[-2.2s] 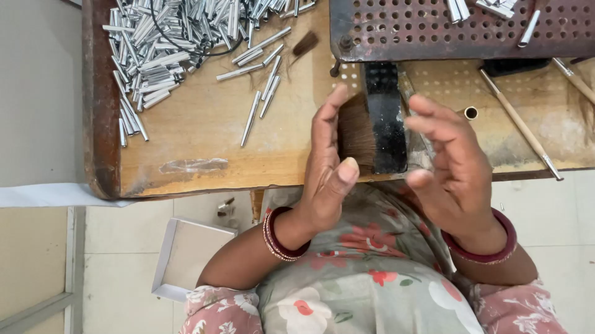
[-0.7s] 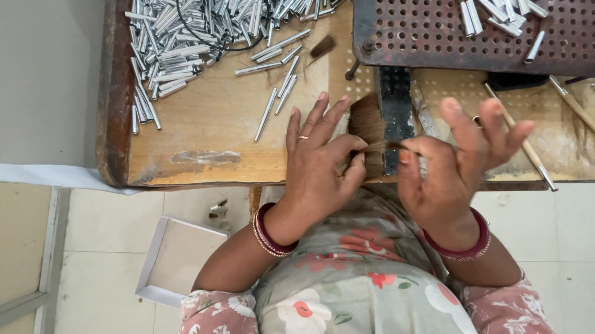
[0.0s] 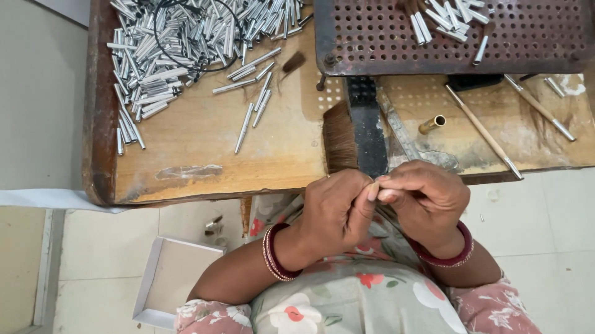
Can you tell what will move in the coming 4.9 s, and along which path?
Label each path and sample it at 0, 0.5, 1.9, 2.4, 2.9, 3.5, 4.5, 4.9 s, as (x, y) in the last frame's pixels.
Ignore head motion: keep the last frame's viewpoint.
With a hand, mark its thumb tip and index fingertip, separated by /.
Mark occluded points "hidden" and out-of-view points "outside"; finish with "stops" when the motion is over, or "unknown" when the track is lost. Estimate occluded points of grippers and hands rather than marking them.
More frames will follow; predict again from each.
brass cylindrical cup: (432, 124) (432, 124) (432, 124) (445, 130) (452, 134) (454, 134) (460, 134) (460, 134)
tuft of brown bristles: (377, 184) (388, 179) hidden hidden hidden hidden (450, 165) (439, 178)
left hand: (375, 185)/(370, 192) (389, 187)/(385, 195) (399, 143)/(401, 73) (359, 178)/(348, 111) (305, 134)/(300, 136) (298, 135)/(295, 137) (415, 171)/(411, 144) (425, 178)/(419, 183)
right hand: (383, 188)/(389, 178) (393, 202)/(399, 176) (431, 159)/(485, 99) (424, 137)/(441, 126) (435, 135)/(450, 127) (427, 141)/(447, 137) (483, 167)/(466, 165) (458, 187)/(447, 171)

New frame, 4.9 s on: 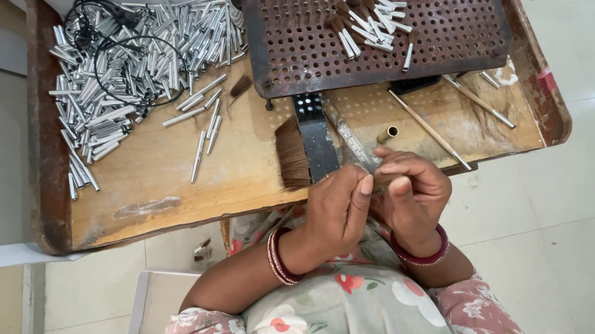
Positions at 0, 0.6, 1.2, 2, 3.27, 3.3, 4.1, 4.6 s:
silver metal ferrule: (213, 97) (213, 97) (224, 86) (356, 193) (343, 197) (343, 198) (354, 206) (304, 177)
tuft of brown bristles: (383, 178) (385, 179) (405, 161) (378, 189) (375, 195) (374, 195) (345, 187) (328, 183)
left hand: (369, 180)/(367, 185) (345, 173)/(336, 167) (210, 89)/(209, 75) (350, 196)/(345, 187) (337, 198)/(333, 191) (337, 198)/(333, 190) (351, 209)/(348, 200) (310, 179)/(310, 176)
right hand: (399, 184)/(391, 170) (388, 179)/(396, 171) (409, 166)/(414, 157) (394, 185)/(387, 179) (377, 230)/(383, 181) (382, 223)/(386, 184) (375, 226)/(370, 189) (441, 130)/(452, 128)

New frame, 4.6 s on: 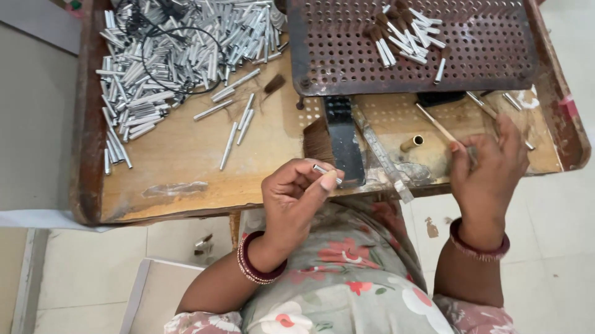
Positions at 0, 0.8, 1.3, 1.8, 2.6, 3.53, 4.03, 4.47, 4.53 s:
thin wooden tool with metal tips: (453, 140) (382, 187) (431, 155) stops
silver metal ferrule: (326, 173) (324, 168) (361, 195) (363, 205) (358, 197) (410, 203) (464, 153) hidden hidden
tuft of brown bristles: (345, 184) (312, 161) (355, 192) (354, 193) (354, 194) (405, 196) (447, 145) hidden hidden
left hand: (328, 178)/(328, 175) (329, 174)/(324, 173) (373, 205)/(363, 195) (347, 194)/(352, 195) (362, 209)/(365, 203) (384, 236)/(370, 224) (381, 272)/(389, 263) (314, 171)/(299, 148) (322, 180)/(304, 147)
right hand: (457, 145)/(467, 144) (395, 187)/(402, 182) (370, 206)/(375, 185) (367, 216)/(370, 200) (360, 217)/(367, 211) (420, 213)/(417, 206) (467, 163)/(477, 159) unknown

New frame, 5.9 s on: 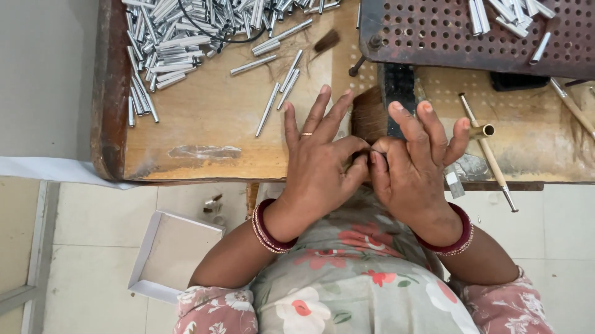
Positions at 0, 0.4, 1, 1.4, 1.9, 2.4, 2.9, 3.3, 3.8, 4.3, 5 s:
brass cylindrical cup: (481, 132) (481, 132) (481, 132) (481, 132) (481, 132) (481, 132) (472, 124) (470, 128) (466, 130) (466, 127) (472, 124)
thin wooden tool with metal tips: (489, 153) (489, 153) (489, 153) (489, 153) (489, 153) (529, 137) (532, 140) stops
steel ruler: (449, 173) (449, 173) (449, 173) (449, 173) (449, 173) (437, 136) (437, 142) stops
tuft of brown bristles: (370, 151) (411, 181) (495, 162) hidden hidden hidden hidden hidden hidden hidden (468, 168)
left hand: (362, 163)/(362, 149) (396, 178)/(389, 172) (405, 155)/(398, 146) (466, 143)/(511, 81) (463, 142)/(527, 71) (439, 194)/(447, 176) (452, 212)/(428, 205) (372, 145)/(364, 139) (347, 132)/(341, 123) (350, 129)/(347, 122) (456, 168)/(453, 159)
right hand: (379, 149)/(386, 150) (421, 191)/(429, 179) (505, 167)/(499, 163) (494, 127)/(496, 129) (463, 164)/(516, 107) (489, 135)/(512, 121) (445, 131)/(464, 124) (448, 137)/(460, 122) (443, 132)/(463, 127) (459, 123)/(470, 117) (504, 172)/(488, 166)

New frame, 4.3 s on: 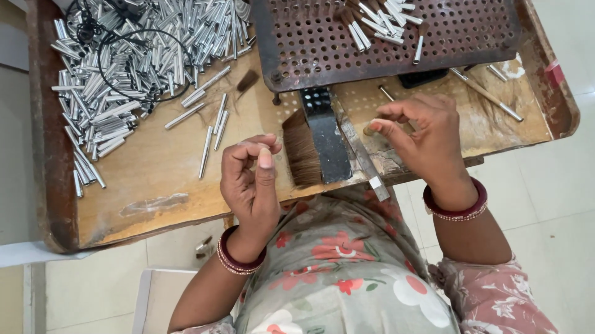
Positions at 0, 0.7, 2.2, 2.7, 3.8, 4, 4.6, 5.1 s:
thin wooden tool with metal tips: (389, 95) (389, 95) (389, 95) (389, 95) (389, 95) (389, 95) (389, 95) (410, 146)
silver metal ferrule: (193, 98) (193, 98) hidden (358, 188) (348, 195) (349, 198) (348, 200) (296, 164)
tuft of brown bristles: hidden (381, 166) (391, 160) (372, 186) (370, 195) (362, 191) (339, 180) (323, 172)
left hand: (266, 157)/(263, 151) (359, 170)/(360, 162) (202, 101)/(187, 89) (345, 192)/(345, 180) (336, 195)/(334, 189) (338, 200)/(335, 192) (348, 209)/(348, 197) (297, 169)/(296, 161)
right hand: (369, 125)/(379, 117) (407, 162)/(399, 159) (396, 163)/(401, 158) (391, 185)/(384, 181) (379, 219)/(384, 176) (366, 214)/(375, 182) (364, 211)/(368, 193) (403, 154)/(418, 154)

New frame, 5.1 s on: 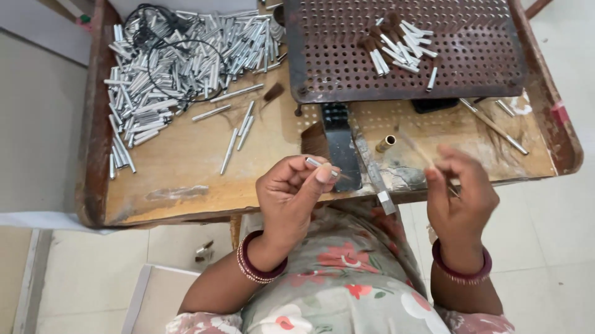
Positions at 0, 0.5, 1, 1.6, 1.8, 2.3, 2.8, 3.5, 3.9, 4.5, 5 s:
thin wooden tool with metal tips: (430, 162) (384, 192) (450, 139) stops
silver metal ferrule: (322, 168) (329, 168) (357, 190) (370, 212) (369, 216) (366, 204) (381, 212) (404, 207) (397, 214) (394, 77) hidden
tuft of brown bristles: (347, 177) (313, 159) (347, 184) (354, 189) (356, 190) (361, 194) (375, 204) (398, 196) (384, 199) (375, 64) hidden
left hand: (323, 172)/(322, 165) (329, 173)/(328, 169) (356, 195)/(355, 189) (352, 200)/(354, 199) (348, 197)/(352, 200) (366, 211)/(365, 205) (377, 220)/(381, 216) (371, 229)/(364, 220) (382, 214)/(379, 211) (307, 171)/(300, 141) (328, 191)/(295, 136)
right hand: (423, 169)/(438, 170) (391, 198)/(403, 192) (396, 179)/(406, 161) (370, 223)/(375, 208) (370, 225)/(379, 213) (367, 215)/(373, 209) (385, 228)/(400, 217) (414, 213)/(410, 207) (404, 217)/(407, 213) (395, 97)/(402, 96) (346, 182)/(351, 170)

